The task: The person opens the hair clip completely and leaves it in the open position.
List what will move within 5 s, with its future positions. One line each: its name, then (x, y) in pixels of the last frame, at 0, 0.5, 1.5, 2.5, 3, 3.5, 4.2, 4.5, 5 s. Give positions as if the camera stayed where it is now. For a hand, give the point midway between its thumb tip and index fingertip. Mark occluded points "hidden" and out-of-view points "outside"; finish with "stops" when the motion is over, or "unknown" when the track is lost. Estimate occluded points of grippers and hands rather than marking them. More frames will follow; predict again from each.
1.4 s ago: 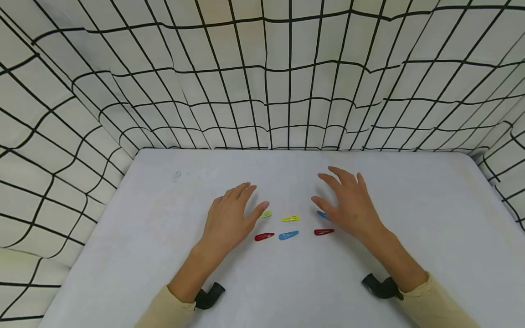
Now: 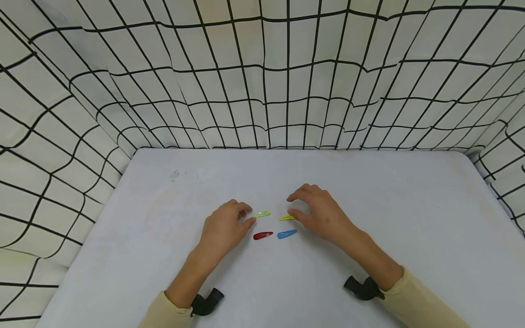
light green hair clip: (262, 214) (262, 214) (262, 214) (260, 218) (260, 218) (258, 214) (256, 206) stops
right hand: (278, 207) (272, 212) (258, 214) (257, 218) (255, 217) (252, 214) (250, 202) stops

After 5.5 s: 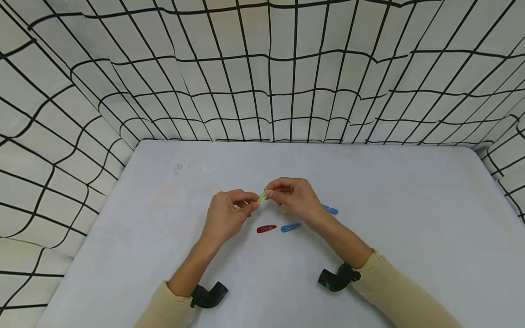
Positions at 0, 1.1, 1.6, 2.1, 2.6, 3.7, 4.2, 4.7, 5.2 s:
light green hair clip: (262, 198) (262, 197) (262, 198) (262, 197) (260, 196) (254, 201) (252, 205) (251, 208) (252, 210)
left hand: (249, 203) (249, 204) (250, 205) (249, 204) (245, 202) (238, 205) (235, 207) stops
right hand: (256, 192) (255, 193) (255, 193) (255, 193) (254, 193) (249, 203) (247, 208) stops

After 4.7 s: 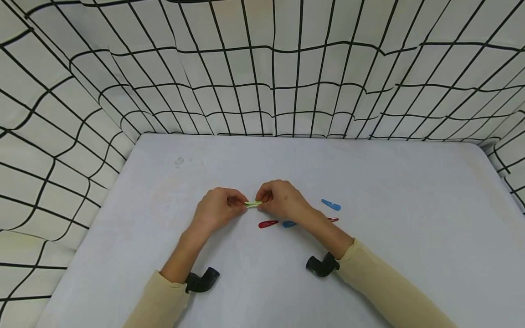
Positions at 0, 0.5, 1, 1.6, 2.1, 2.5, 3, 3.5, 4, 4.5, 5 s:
left hand: (235, 207) (236, 207) (236, 207) (236, 204) (240, 206) (245, 210) (249, 215) (251, 220) (254, 223) stops
right hand: (249, 206) (250, 206) (251, 206) (256, 205) (257, 204) (259, 210) (261, 216) (261, 221) stops

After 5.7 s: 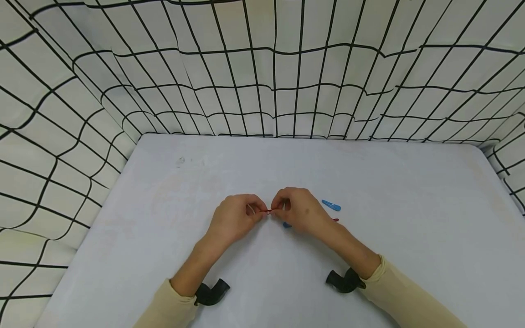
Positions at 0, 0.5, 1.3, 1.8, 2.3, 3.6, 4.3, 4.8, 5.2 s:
red hair clip: (269, 210) (267, 203) (266, 198) stops
left hand: (255, 214) (253, 206) (252, 201) (252, 201) (252, 201) (252, 200) stops
right hand: (263, 212) (261, 204) (259, 199) stops

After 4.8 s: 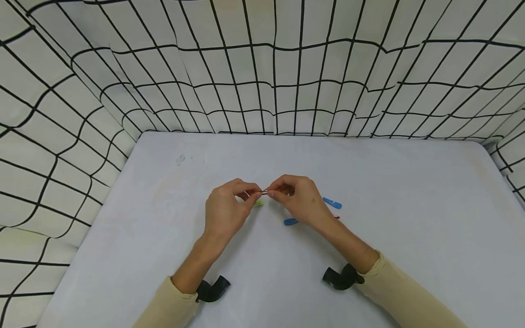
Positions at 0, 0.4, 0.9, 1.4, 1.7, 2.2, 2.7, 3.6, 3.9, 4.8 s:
red hair clip: (264, 192) (266, 194) (267, 196) (265, 197) (265, 198) (263, 199) (262, 200) (260, 210) (260, 215) (257, 219)
left hand: (251, 194) (253, 195) (254, 199) (254, 201) (253, 200) (252, 203) (251, 205) (248, 214) (248, 219) (245, 222)
right hand: (259, 193) (260, 195) (260, 193) (258, 194) (258, 194) (257, 197) (255, 200) (255, 212) (255, 216) (254, 221)

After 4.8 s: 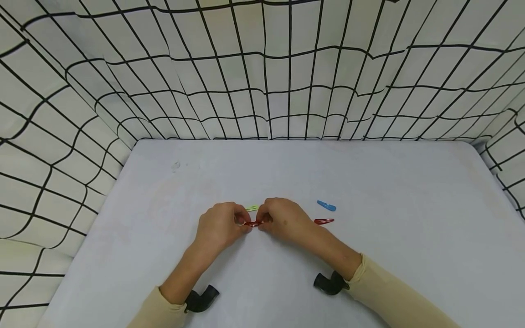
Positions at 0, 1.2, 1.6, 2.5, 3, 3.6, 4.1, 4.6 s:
blue hair clip: (286, 225) (286, 225) (286, 225) (288, 225) (288, 227) (291, 222) (292, 217) (293, 215)
left hand: (240, 226) (256, 219) (264, 222) (272, 228) (273, 229) (274, 226) (277, 221) (280, 220)
right hand: (249, 225) (277, 214) (288, 218) (285, 224) (284, 225) (289, 221) (290, 216) (287, 210)

